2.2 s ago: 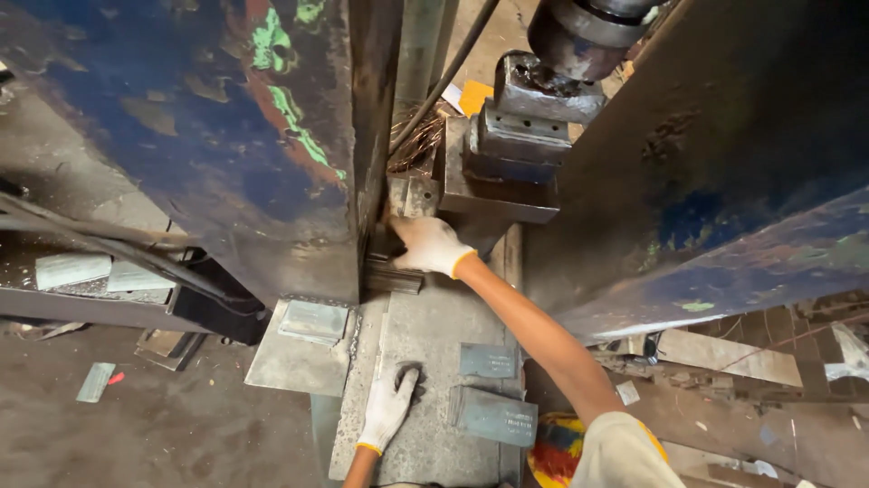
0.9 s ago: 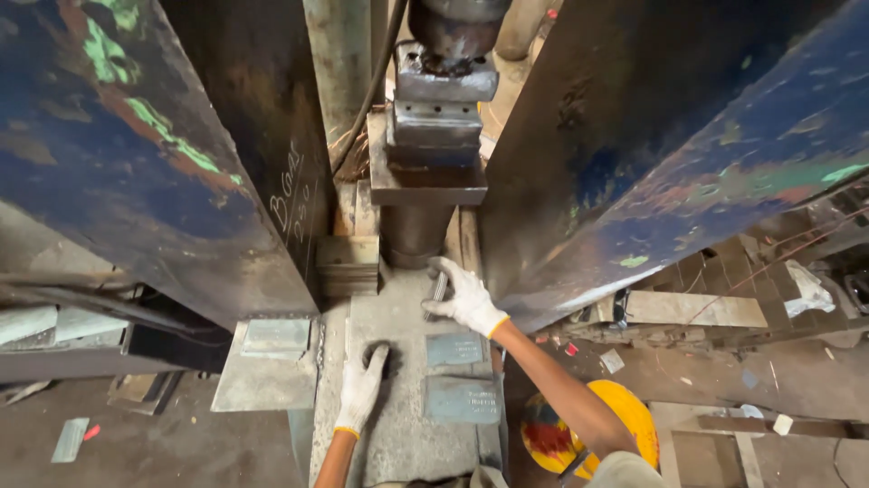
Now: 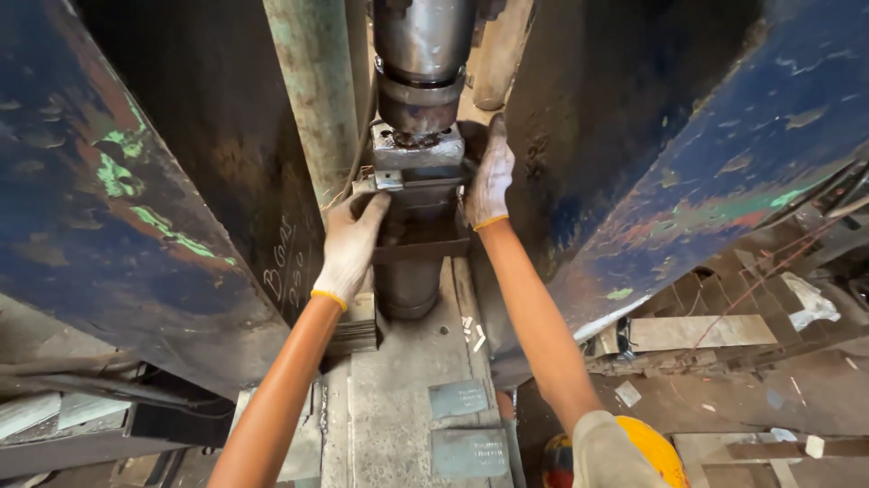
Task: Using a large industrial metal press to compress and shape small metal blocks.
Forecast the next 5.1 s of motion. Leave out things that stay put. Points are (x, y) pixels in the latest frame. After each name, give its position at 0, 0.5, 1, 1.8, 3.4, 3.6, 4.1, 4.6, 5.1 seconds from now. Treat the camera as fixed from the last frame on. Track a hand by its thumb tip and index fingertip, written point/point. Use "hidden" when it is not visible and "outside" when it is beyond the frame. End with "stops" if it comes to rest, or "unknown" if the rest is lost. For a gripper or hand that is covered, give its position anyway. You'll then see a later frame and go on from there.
small gray metal plate: (405, 180) (422, 181) (413, 176) (424, 179) (424, 179) (424, 179) (424, 179) (424, 179) (418, 192)
left hand: (382, 195)/(390, 192) (392, 193)/(375, 185) (377, 184)/(369, 184) (399, 427)/(397, 413) (397, 428)/(396, 413) (396, 425)/(395, 412) (394, 425)/(393, 413) (384, 293)/(375, 275) (402, 218)/(358, 181)
right hand: (502, 120)/(481, 130) (461, 180)/(467, 175) (445, 178)/(464, 178) (864, 188)/outside unknown

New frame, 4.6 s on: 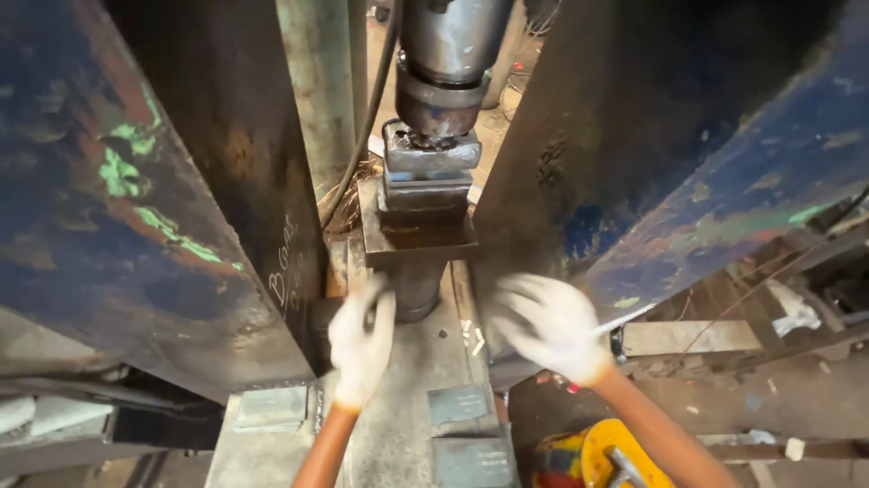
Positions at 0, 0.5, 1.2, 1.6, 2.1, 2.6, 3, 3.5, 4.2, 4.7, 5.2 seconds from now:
small gray metal plate: (428, 186) (424, 198) (457, 407) stops
small gray metal plate: (339, 315) (339, 315) (339, 315) (339, 315) (339, 315) (339, 315) (339, 315) (339, 315) (380, 322) (433, 355) (423, 329)
left hand: (388, 303)/(379, 284) (409, 226)/(363, 186) (429, 413)/(423, 414) (434, 419)/(423, 414) (437, 434)/(434, 390) (436, 434)/(431, 394) (441, 409)/(420, 417) (402, 420)/(399, 420) (402, 429)/(400, 425) (401, 430)/(400, 423) (399, 343)/(419, 342)
right hand: (531, 284)/(539, 255) (457, 222)/(475, 187) (484, 395)/(492, 396) (469, 400)/(487, 405) (486, 428)/(470, 383) (483, 424)/(467, 383) (463, 401)/(483, 403) (395, 342)/(394, 316) (373, 352)/(373, 299) (424, 375)/(423, 340) (441, 338)/(441, 283)

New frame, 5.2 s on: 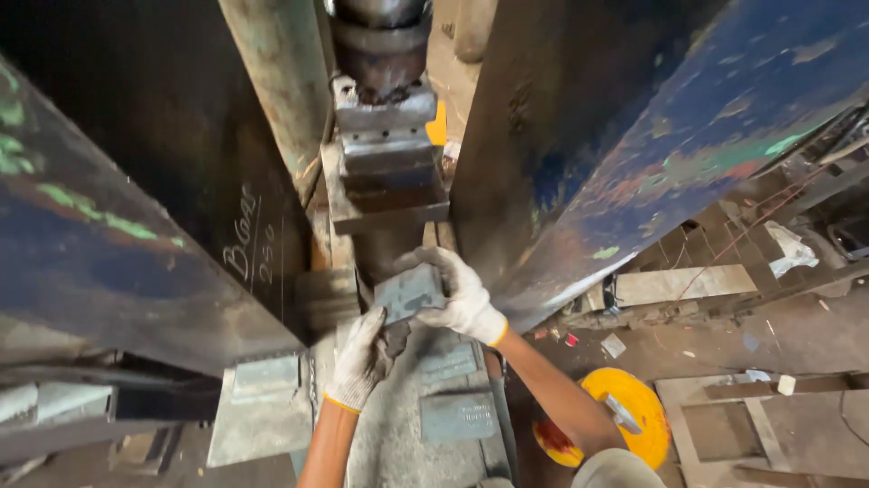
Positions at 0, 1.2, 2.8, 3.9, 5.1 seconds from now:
small gray metal plate: (409, 291) (390, 151) (398, 148) stops
left hand: (381, 307)/(403, 305) (355, 162)/(336, 158) (398, 396)/(395, 383) (396, 393)/(394, 380) (357, 273)/(350, 254)
right hand: (418, 299)/(418, 244) (426, 152)/(435, 148) (794, 138)/(826, 110) unknown

